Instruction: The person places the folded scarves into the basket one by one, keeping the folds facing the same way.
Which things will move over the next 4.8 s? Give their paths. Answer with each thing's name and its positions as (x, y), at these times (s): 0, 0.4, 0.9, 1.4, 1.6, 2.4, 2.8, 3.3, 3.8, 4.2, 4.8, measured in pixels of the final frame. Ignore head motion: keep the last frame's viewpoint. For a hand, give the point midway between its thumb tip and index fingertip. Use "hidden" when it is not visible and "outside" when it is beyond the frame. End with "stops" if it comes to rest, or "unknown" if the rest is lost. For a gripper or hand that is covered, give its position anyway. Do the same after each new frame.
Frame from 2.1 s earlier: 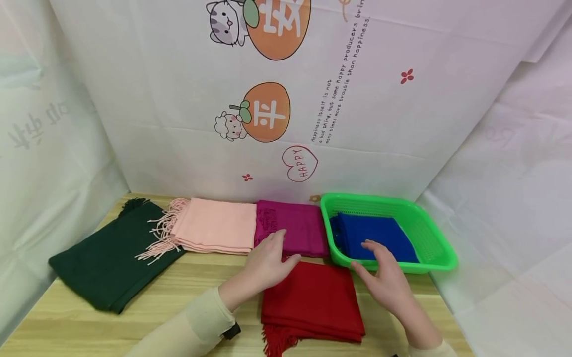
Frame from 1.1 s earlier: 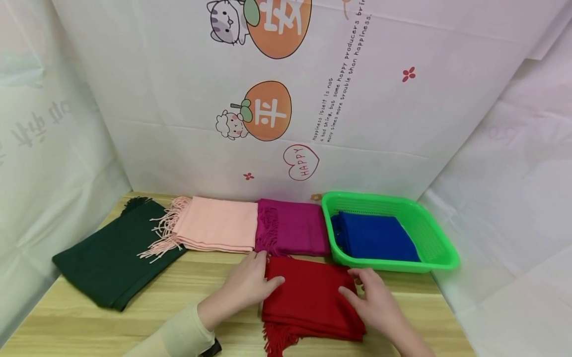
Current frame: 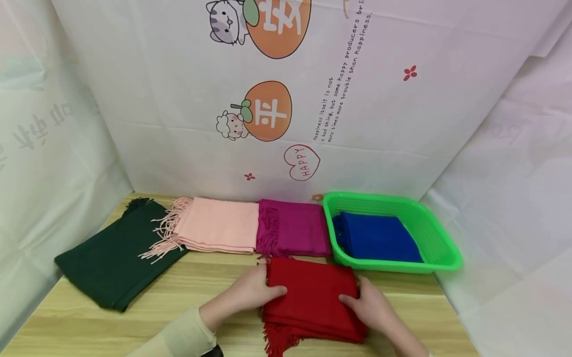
folded red scarf: (313, 298) (311, 300) (308, 302) (304, 304) (303, 303) (299, 301) (300, 300) (298, 300) (292, 298) (288, 297) (286, 289)
left hand: (287, 281) (283, 287) (281, 291) (282, 290) (283, 287) (279, 282) (279, 283) (277, 280) (271, 280) (268, 280) (265, 271)
right hand: (352, 286) (350, 291) (346, 294) (341, 294) (340, 294) (333, 291) (333, 290) (329, 289) (323, 288) (320, 285) (320, 278)

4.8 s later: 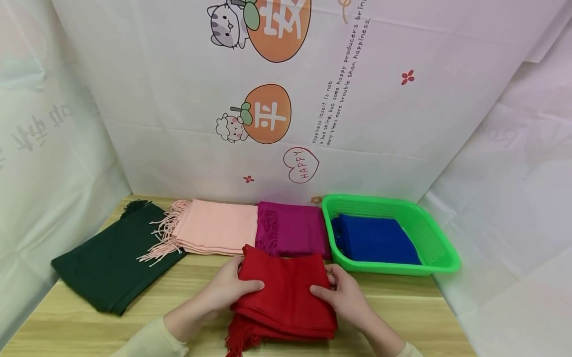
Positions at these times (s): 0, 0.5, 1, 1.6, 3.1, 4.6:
folded red scarf: (285, 292) (288, 284) (300, 270) (320, 256) (341, 236) (356, 229)
left hand: (264, 273) (265, 267) (277, 256) (296, 239) (318, 221) (334, 216)
right hand: (319, 280) (323, 269) (335, 257) (351, 242) (372, 223) (384, 217)

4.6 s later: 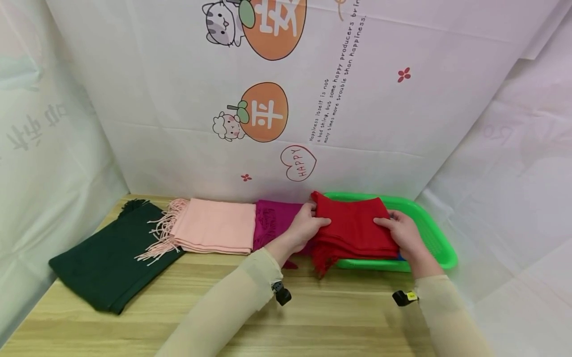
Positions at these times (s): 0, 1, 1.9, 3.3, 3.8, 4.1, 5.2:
folded red scarf: (354, 227) (367, 229) (375, 228) (379, 231) (378, 233) stops
left hand: (332, 214) (344, 215) (350, 212) (355, 217) (355, 218) (357, 225) (359, 233)
right hand: (382, 215) (394, 217) (402, 215) (406, 219) (404, 221) (404, 225) (405, 228)

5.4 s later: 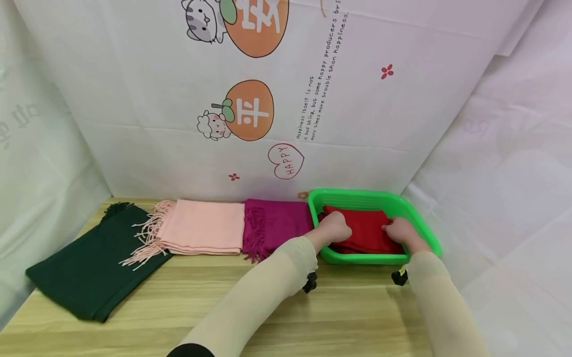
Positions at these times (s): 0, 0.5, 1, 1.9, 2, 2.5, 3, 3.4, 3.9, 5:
left hand: (348, 231) (350, 232) (344, 218) (326, 213) (324, 214) (311, 217) (300, 218) (289, 219) (277, 220) (242, 223)
right hand: (392, 223) (390, 218) (383, 211) (356, 209) (354, 210) (336, 212) (321, 217) (315, 218) (306, 219) (281, 229)

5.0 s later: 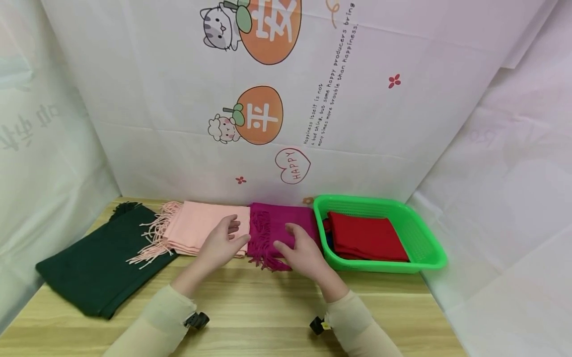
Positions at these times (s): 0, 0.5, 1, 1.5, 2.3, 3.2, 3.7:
left hand: (248, 225) (236, 225) (228, 227) (217, 228) (193, 228) (161, 225) (141, 227)
right hand: (286, 232) (272, 236) (263, 240) (256, 244) (241, 252) (204, 270) (194, 275)

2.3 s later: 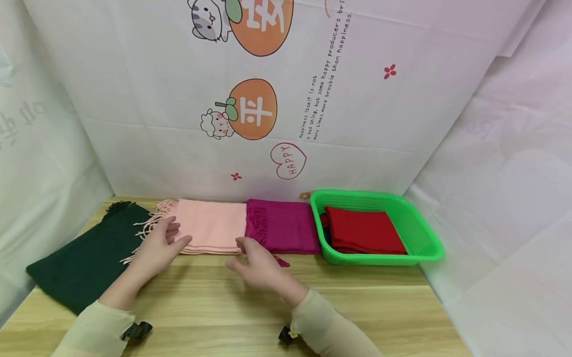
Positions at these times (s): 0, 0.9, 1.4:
left hand: (188, 226) (155, 225) (134, 227)
right hand: (237, 250) (200, 269) (190, 274)

